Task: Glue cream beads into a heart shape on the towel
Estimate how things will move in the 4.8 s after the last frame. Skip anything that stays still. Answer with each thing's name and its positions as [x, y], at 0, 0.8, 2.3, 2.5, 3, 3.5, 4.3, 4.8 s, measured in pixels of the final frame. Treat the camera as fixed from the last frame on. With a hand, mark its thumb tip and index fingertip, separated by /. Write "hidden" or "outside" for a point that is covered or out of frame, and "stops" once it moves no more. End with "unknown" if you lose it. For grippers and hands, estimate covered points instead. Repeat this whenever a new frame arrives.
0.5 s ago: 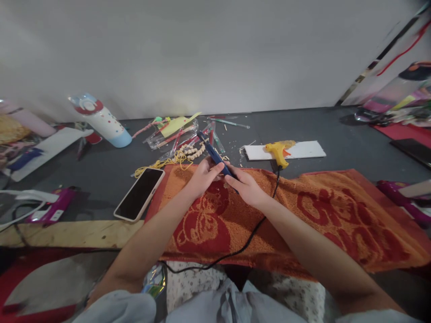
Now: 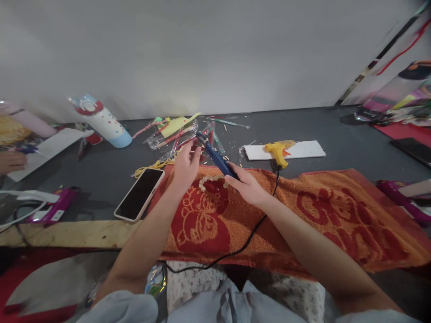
left hand: [202, 146]/[200, 143] [195, 154]/[196, 154] [206, 152]/[198, 158] [206, 148]/[200, 156] [222, 162]/[221, 160] [224, 163]/[221, 161] [196, 155]/[200, 157] [197, 154]/[201, 159]

